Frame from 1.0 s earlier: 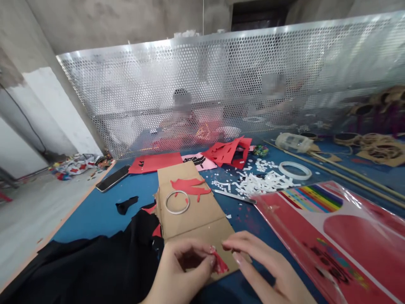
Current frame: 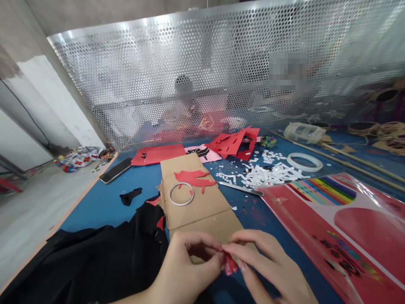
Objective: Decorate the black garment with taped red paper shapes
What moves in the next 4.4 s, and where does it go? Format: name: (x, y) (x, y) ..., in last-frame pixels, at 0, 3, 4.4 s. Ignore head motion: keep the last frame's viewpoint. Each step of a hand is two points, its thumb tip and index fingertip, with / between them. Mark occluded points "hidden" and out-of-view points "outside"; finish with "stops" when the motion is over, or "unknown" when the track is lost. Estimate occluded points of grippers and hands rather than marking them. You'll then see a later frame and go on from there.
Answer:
small red paper triangle: (230, 264) hidden (195, 224)
black garment: (101, 265) (109, 260) (124, 240)
left hand: (229, 255)/(229, 256) (167, 263)/(168, 272) (184, 255)/(193, 247)
right hand: (245, 255)/(224, 246) (215, 234)/(216, 206) (205, 218)/(205, 227)

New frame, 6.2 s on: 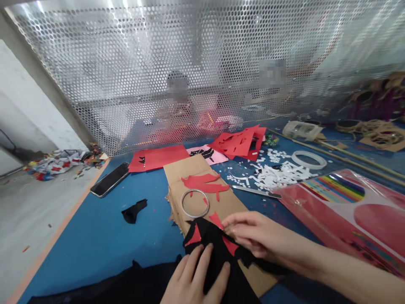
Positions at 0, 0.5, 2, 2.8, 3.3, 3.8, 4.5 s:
small red paper triangle: (216, 220) (213, 232) stops
left hand: (219, 284)/(230, 262) (203, 261)/(213, 244) (196, 269)/(215, 237) (195, 268)/(222, 246) (195, 270)/(222, 254) (221, 282)/(226, 243) (219, 275)/(226, 238)
right hand: (231, 227)/(220, 231) (236, 260)/(215, 241) (235, 259)/(218, 252) (238, 227)/(218, 222) (238, 296)/(219, 250) (243, 295)/(224, 247) outside/(288, 273)

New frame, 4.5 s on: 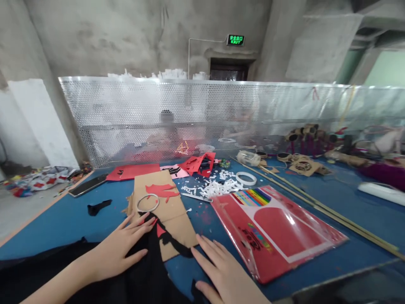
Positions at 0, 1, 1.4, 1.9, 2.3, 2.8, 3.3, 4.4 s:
thin white tape roll: (148, 203) (148, 203) (148, 203) (147, 203) (146, 201) (131, 189) stops
wide curved red paper cutout: (161, 187) (161, 187) (161, 187) (161, 186) (161, 184) (159, 184) (163, 181) (170, 181)
left hand: (145, 250)/(157, 224) (133, 241)/(148, 232) (138, 210)/(141, 215) (137, 211)/(144, 209) (138, 204)/(140, 208) (131, 193)/(131, 196) (130, 196)/(134, 196) (131, 197)/(133, 198)
right hand: (199, 283)/(192, 250) (200, 250)/(191, 232) (181, 202)/(177, 199) (171, 191)/(173, 189) (172, 189)/(174, 188) (167, 191)/(166, 185) (168, 183)/(171, 181) (181, 187)/(179, 190)

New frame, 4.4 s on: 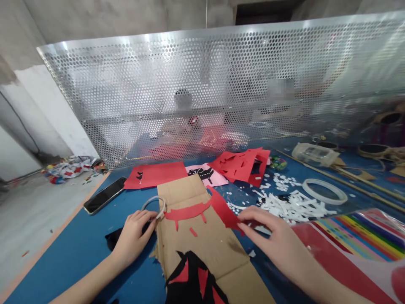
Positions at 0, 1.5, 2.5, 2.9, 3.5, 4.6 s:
thin white tape roll: (154, 209) (145, 207) (147, 205) (148, 205) (148, 200) (203, 268)
wide curved red paper cutout: (223, 209) (186, 211) (208, 241) (205, 243) (205, 246) (223, 264)
left hand: (157, 218)/(160, 218) (150, 210)/(151, 210) (150, 212)/(153, 211) (150, 212)/(154, 210) (153, 211)/(156, 208) outside/(226, 303)
right hand: (242, 220)/(237, 224) (172, 204)/(172, 199) (224, 236)/(217, 233) (225, 242)/(216, 246) (225, 244)/(216, 254) (234, 280)/(221, 277)

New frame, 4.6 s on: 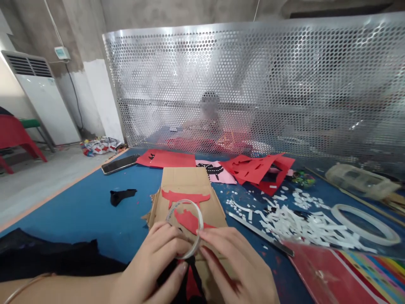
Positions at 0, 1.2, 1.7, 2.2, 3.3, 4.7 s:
thin white tape roll: (184, 229) (174, 216) (159, 193) (150, 179) (158, 187) (158, 187)
wide curved red paper cutout: (192, 223) (192, 223) (192, 223) (192, 223) (206, 225) (207, 221)
short white tape strip: hidden hidden hidden hidden (212, 219) (198, 233)
left hand: (180, 264)/(198, 265) (167, 247)/(192, 237) unknown

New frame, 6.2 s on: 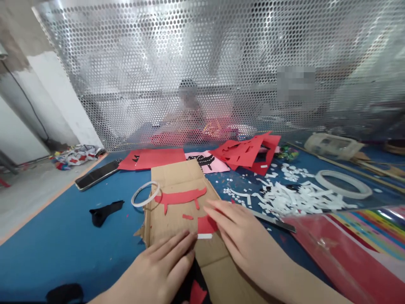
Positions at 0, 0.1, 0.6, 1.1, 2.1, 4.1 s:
thin white tape roll: (146, 194) (146, 194) (146, 194) (147, 195) (177, 264) (128, 181)
wide curved red paper cutout: (210, 223) (209, 222) (222, 222) (219, 239) (223, 247) (223, 247)
short white tape strip: (204, 236) (204, 236) (204, 226) (208, 250) hidden (202, 245)
left hand: (186, 288)/(200, 253) (182, 287)/(197, 252) (173, 284)/(197, 252) (146, 213)/(156, 199) outside (135, 184)/(142, 187)
right hand: (224, 223)/(203, 211) (219, 225)/(199, 211) (216, 221)/(208, 219) (222, 223)/(208, 219) (221, 287)/(196, 255) (247, 272)/(229, 286)

